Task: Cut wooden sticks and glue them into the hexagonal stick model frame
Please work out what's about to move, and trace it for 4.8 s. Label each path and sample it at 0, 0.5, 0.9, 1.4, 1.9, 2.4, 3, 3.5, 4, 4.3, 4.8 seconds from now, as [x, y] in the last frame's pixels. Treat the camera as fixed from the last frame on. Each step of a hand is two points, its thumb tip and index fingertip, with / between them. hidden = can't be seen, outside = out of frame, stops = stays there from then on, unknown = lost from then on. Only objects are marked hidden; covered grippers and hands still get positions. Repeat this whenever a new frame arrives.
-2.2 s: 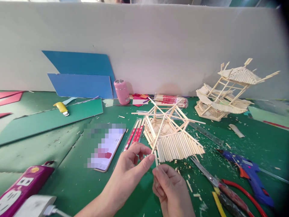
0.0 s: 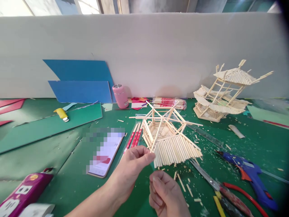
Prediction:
left hand: [156, 153]/[151, 163] [153, 152]/[152, 162] [150, 157]/[153, 163] [149, 160]/[154, 167] [151, 161]/[155, 168] [152, 160]/[154, 168] [152, 160]/[155, 167] [152, 160]/[153, 165] [152, 160]/[155, 167] [153, 162]/[155, 168] [152, 159]/[156, 167]

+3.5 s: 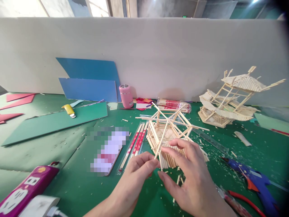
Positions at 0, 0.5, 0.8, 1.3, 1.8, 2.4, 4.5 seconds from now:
left hand: [158, 161]/[160, 166] [159, 161]/[161, 168] [159, 162]/[162, 169] [158, 160]/[162, 168] [158, 159]/[161, 169] [157, 160]/[159, 169] [155, 162]/[154, 166]
right hand: [166, 170]/[163, 150] [164, 171]/[160, 155] [164, 168]/[160, 155] [165, 168]/[159, 156] [165, 168]/[159, 155] [165, 170]/[164, 150] unknown

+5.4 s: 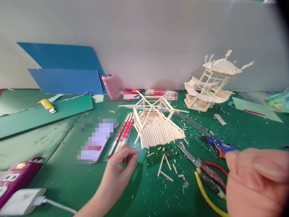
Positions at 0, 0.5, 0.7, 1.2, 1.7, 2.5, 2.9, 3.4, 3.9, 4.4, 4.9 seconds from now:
longer wooden stick: [161, 165] [163, 158] [164, 158] [153, 161] [141, 163] stops
short wooden stick: [168, 163] [168, 163] [168, 163] [164, 160] [165, 169] [161, 164] [161, 168] [152, 170] [143, 158] [135, 160] [135, 160]
small wooden stick piece: [175, 169] [175, 169] [175, 169] [175, 169] [175, 169] [175, 169] [175, 169] [175, 169] [175, 166] [167, 169] [154, 174]
left hand: [137, 154]/[139, 160] [163, 167]/[160, 170] [161, 166]/[160, 167] [146, 164]/[147, 169] [151, 180]/[144, 177] [164, 171]/[162, 179] [166, 175]/[165, 182] [158, 175]/[154, 183] [142, 161]/[141, 168] [148, 170]/[150, 175] [152, 175]/[152, 185]

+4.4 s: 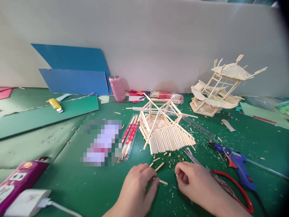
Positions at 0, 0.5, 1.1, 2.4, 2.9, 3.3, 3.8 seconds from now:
small wooden stick piece: [176, 177] [164, 183] [144, 153] [148, 147] [148, 148] [149, 150] [150, 151]
left hand: [156, 177]/[158, 182] [164, 184]/[163, 194] [148, 155]/[145, 164] [151, 148]/[149, 155] [152, 148]/[148, 156] [150, 149]/[147, 156] [151, 147]/[150, 152]
right hand: [182, 176]/[179, 180] [163, 175]/[165, 181] [163, 167]/[158, 156] [155, 154]/[152, 143] [155, 155]/[149, 143] [154, 154]/[145, 143] [154, 155]/[146, 143]

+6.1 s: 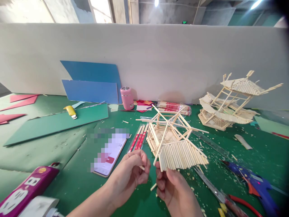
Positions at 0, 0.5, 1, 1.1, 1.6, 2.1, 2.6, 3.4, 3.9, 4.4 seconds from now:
small wooden stick piece: [142, 168] hidden hidden hidden hidden hidden hidden hidden hidden [145, 211]
left hand: [147, 163]/[146, 165] [162, 149]/[159, 161] [162, 151]/[158, 162] [162, 151]/[157, 162] [162, 152]/[158, 161] [161, 152]/[158, 162] [163, 151]/[158, 163] [162, 151]/[157, 161] [162, 147]/[156, 162] [146, 167]/[160, 192]
right hand: [169, 169]/[159, 168] [167, 159]/[160, 161] [161, 161]/[160, 167] [161, 160]/[161, 168] [162, 159]/[162, 167] [161, 159]/[162, 167] [162, 158]/[162, 166] [162, 159]/[163, 169] [164, 161]/[160, 166] outside

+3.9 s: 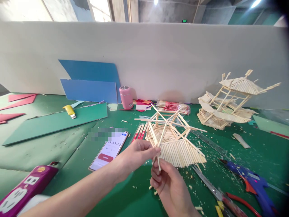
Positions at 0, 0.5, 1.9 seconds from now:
small wooden stick piece: hidden [143, 209] outside
left hand: [160, 147]/[153, 161] [144, 166]/[157, 190] outside
right hand: [161, 160]/[158, 165] outside/[165, 216] [183, 214]/outside

